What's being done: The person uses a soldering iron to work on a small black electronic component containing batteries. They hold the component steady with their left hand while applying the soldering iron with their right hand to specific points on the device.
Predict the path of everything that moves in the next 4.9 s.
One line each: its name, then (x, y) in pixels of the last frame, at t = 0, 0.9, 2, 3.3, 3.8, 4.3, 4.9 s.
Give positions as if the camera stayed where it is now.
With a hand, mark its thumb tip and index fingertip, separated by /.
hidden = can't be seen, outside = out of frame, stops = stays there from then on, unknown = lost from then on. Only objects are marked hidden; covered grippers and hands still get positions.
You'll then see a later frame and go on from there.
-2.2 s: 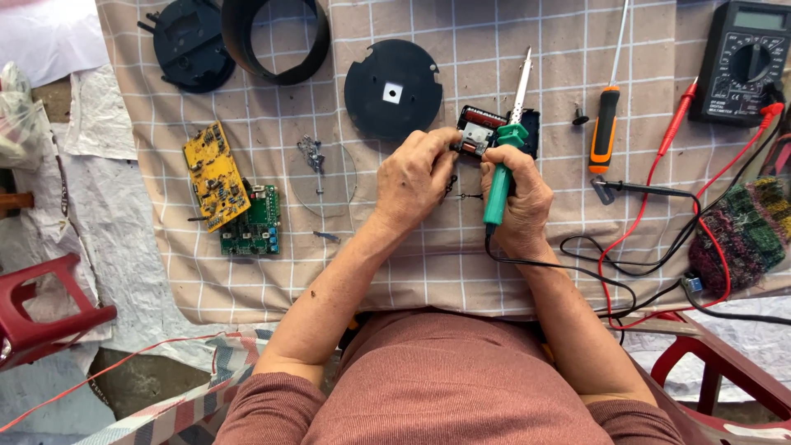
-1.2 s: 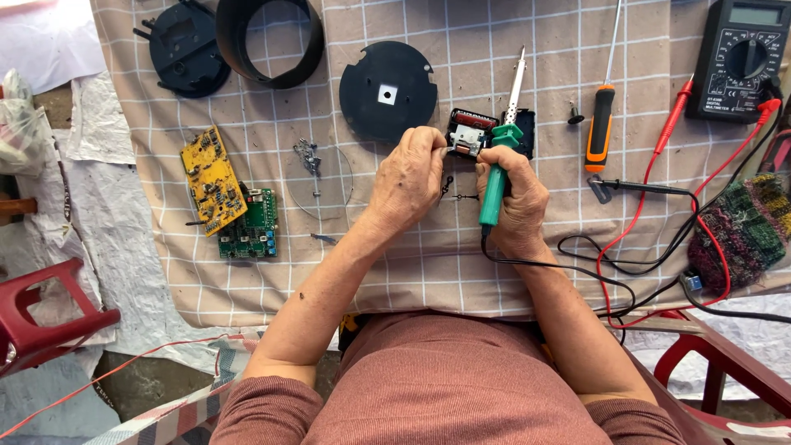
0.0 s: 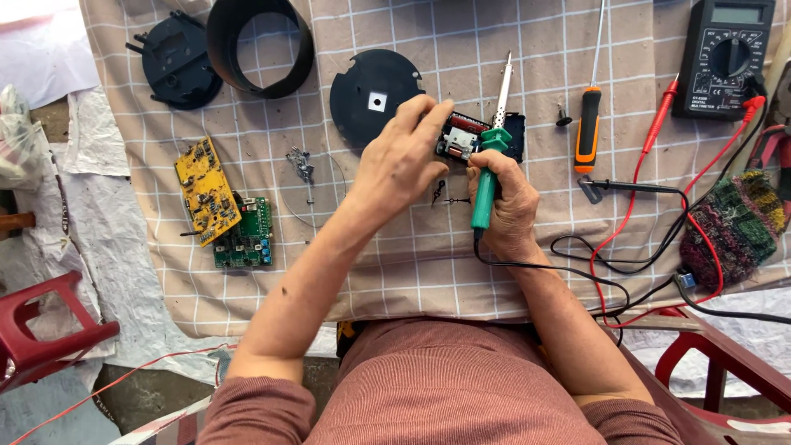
green soldering iron: (496, 140) (540, 198) (474, 262) (488, 254) (488, 244) (499, 243) (499, 249)
small black component with battery: (462, 138) (429, 162) stops
left hand: (440, 166)/(450, 104) (436, 193)/(413, 141) stops
right hand: (472, 168)/(474, 158) (523, 228)/(549, 208) (475, 278)/(483, 272) (492, 264)/(501, 260) (498, 252)/(501, 247) (512, 252)/(515, 245) (511, 260)/(514, 253)

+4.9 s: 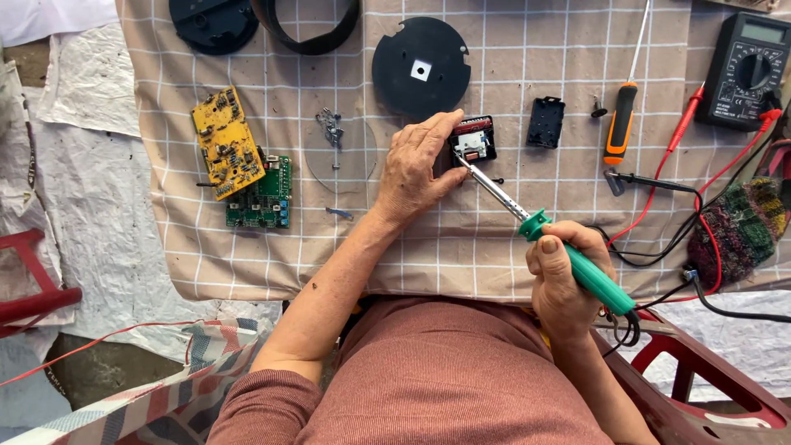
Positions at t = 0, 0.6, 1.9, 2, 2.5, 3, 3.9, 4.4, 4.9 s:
right hand: (547, 237)/(549, 232) (544, 237)/(549, 228) (540, 237)/(550, 234) (542, 238)/(550, 234) (545, 235)/(550, 229) (542, 231)/(547, 224) (567, 218)/(557, 213) (570, 218)/(559, 213) (575, 220)/(562, 216)

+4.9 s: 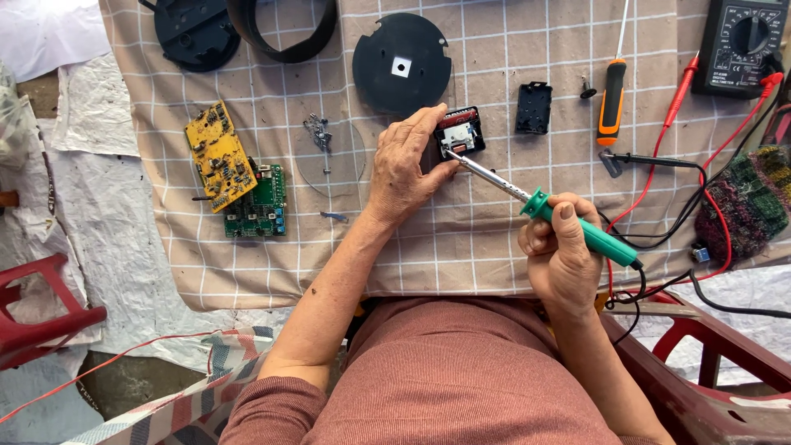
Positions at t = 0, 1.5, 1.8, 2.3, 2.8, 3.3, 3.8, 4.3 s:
left hand: (460, 165)/(442, 108) (462, 164)/(443, 107) (459, 164)/(442, 109) (457, 164)/(443, 108) (458, 165)/(446, 112) (458, 162)/(442, 147) (463, 162)/(447, 136) (463, 162)/(445, 107)
right hand: (567, 206)/(555, 202) (569, 209)/(560, 205) (545, 220)/(547, 215) (550, 206)/(546, 202) (564, 196)/(553, 195) (565, 197)/(554, 194) stops

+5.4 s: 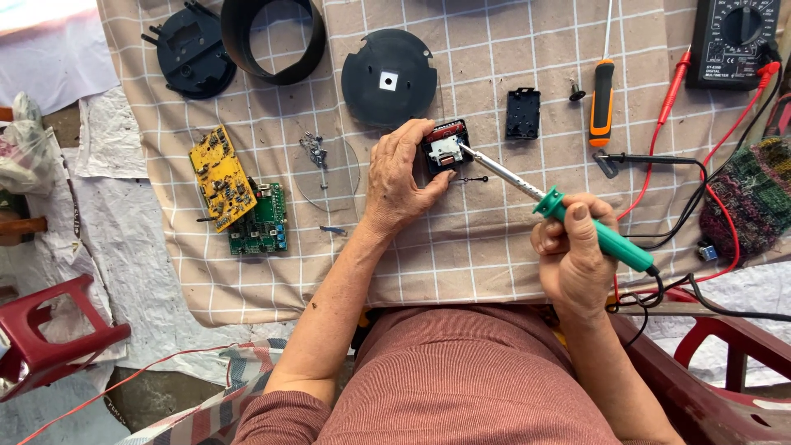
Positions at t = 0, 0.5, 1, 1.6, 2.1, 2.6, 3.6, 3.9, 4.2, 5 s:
right hand: (579, 206)/(570, 201) (565, 207)/(561, 203) (575, 201)/(571, 196) (568, 210)/(567, 207) (560, 212)/(562, 208) (560, 217)/(564, 212) (555, 217)/(559, 211) stops

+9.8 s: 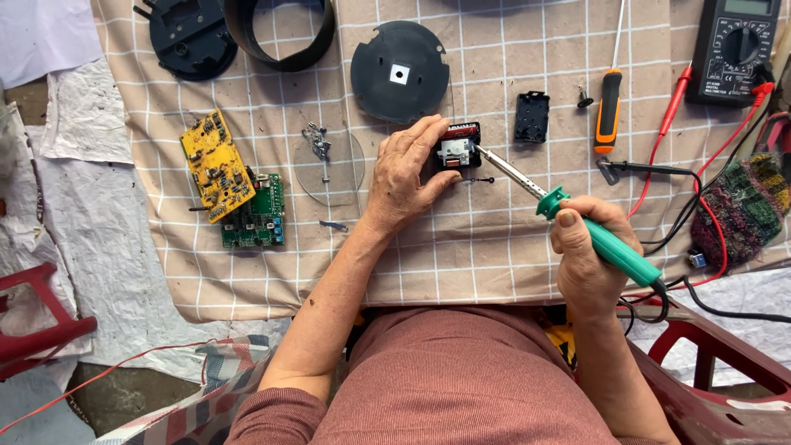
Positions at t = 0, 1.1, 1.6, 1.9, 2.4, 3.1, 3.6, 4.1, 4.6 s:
green soldering iron: (552, 204) (600, 199) (558, 199) (551, 197) (565, 206) (561, 204) (562, 193) (548, 197) (576, 240)
right hand: (566, 209)/(568, 205) (623, 205)/(630, 204) (577, 203)/(580, 197) (568, 199)/(573, 194) (579, 214)/(586, 208) (573, 216)/(584, 208) (575, 204)/(583, 199) (557, 200)/(569, 195) (585, 244)/(596, 239)

